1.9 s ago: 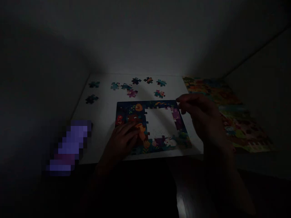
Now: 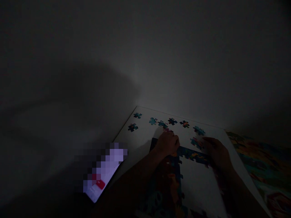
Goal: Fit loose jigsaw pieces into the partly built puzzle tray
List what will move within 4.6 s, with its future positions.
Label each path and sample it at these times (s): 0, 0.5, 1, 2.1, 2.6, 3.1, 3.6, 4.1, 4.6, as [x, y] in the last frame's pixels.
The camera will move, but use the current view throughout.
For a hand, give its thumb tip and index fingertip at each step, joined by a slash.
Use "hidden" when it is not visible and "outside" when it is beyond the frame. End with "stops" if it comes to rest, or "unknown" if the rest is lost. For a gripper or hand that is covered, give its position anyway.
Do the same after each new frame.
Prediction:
dark jigsaw piece with orange pattern: [185, 124] [185, 124] [185, 124] [185, 124] [185, 124] [185, 124] [185, 123] [188, 124] [193, 128]
pink jigsaw piece: [167, 131] [167, 131] [167, 131] hidden [171, 131] [175, 132] [174, 132] [174, 132] [175, 127]
left hand: [178, 140]/[176, 142] [176, 139]/[178, 138] [177, 138]/[177, 138] [172, 134]/[174, 133] [172, 135]/[174, 134] [170, 136]/[178, 135] [172, 138]/[177, 139] [173, 139]/[177, 139] [173, 138]/[177, 137]

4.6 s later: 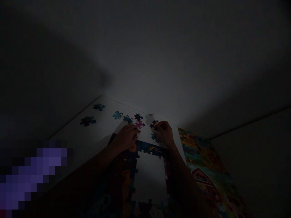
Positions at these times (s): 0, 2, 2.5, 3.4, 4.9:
dark jigsaw piece with orange pattern: [155, 125] hidden [143, 153] [145, 155] [130, 154]
right hand: [158, 125]/[159, 125] [143, 152]/[144, 150] [143, 154]/[143, 156] [144, 155]/[144, 155] [159, 147]/[158, 144]

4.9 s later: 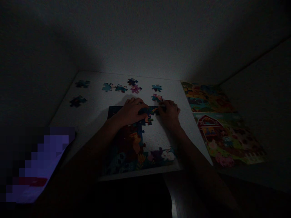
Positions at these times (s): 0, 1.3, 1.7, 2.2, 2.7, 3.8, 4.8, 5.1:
dark blue jigsaw piece: [132, 82] [132, 82] [132, 82] [132, 82] [132, 82] hidden [142, 104] [143, 112]
left hand: [146, 114]/[148, 109] [133, 113]/[135, 108] [133, 110]/[135, 108] [123, 105]/[126, 107] [118, 103]/[121, 106] [120, 103]/[123, 105] stops
right hand: [160, 107]/[159, 104] [148, 107]/[151, 96] [148, 97]/[147, 90] [145, 87]/[142, 85] [153, 84]/[151, 81] unknown

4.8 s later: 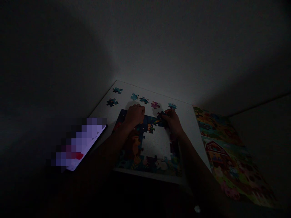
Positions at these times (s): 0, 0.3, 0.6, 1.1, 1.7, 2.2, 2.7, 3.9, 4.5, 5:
dark blue jigsaw piece: [161, 116] [161, 122] [158, 124] [148, 129] [145, 136] [145, 136] [145, 136] [145, 137] [147, 137] [145, 136]
right hand: [162, 115]/[166, 112] [158, 123]/[161, 119] [158, 125]/[157, 116] [155, 131]/[153, 124] [150, 137]/[150, 132] [150, 137]/[147, 131] [147, 142]/[146, 131] [148, 144]/[147, 134] [153, 134]/[149, 134] [149, 140]/[144, 140]

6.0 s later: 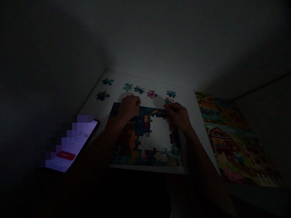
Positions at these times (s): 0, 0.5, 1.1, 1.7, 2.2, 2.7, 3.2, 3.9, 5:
left hand: [137, 102]/[139, 104] [136, 103]/[139, 105] [141, 108]/[143, 107] [145, 112]/[148, 109] [129, 140]/[134, 136] [126, 147]/[134, 136] [128, 146]/[133, 132] [132, 151]/[130, 130] [133, 151]/[130, 130]
right hand: [165, 108]/[163, 107] [175, 105]/[174, 102] [175, 104]/[173, 102] [172, 104]/[173, 102] [172, 105]/[173, 103] [173, 105]/[175, 102] [176, 107]/[173, 102] [171, 103]/[169, 101] [138, 94]/[142, 89]

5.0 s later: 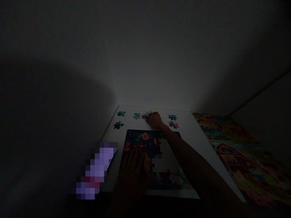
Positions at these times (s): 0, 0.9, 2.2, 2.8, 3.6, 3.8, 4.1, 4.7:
teal jigsaw piece: [145, 117] [149, 120] [159, 143] [158, 153] [157, 161] stops
right hand: [146, 120]/[148, 116] [152, 121]/[155, 118] [161, 149]/[157, 135] [160, 158]/[157, 148] [157, 164]/[159, 157] [158, 164]/[159, 157] [157, 163]/[156, 158] [158, 162]/[155, 160]

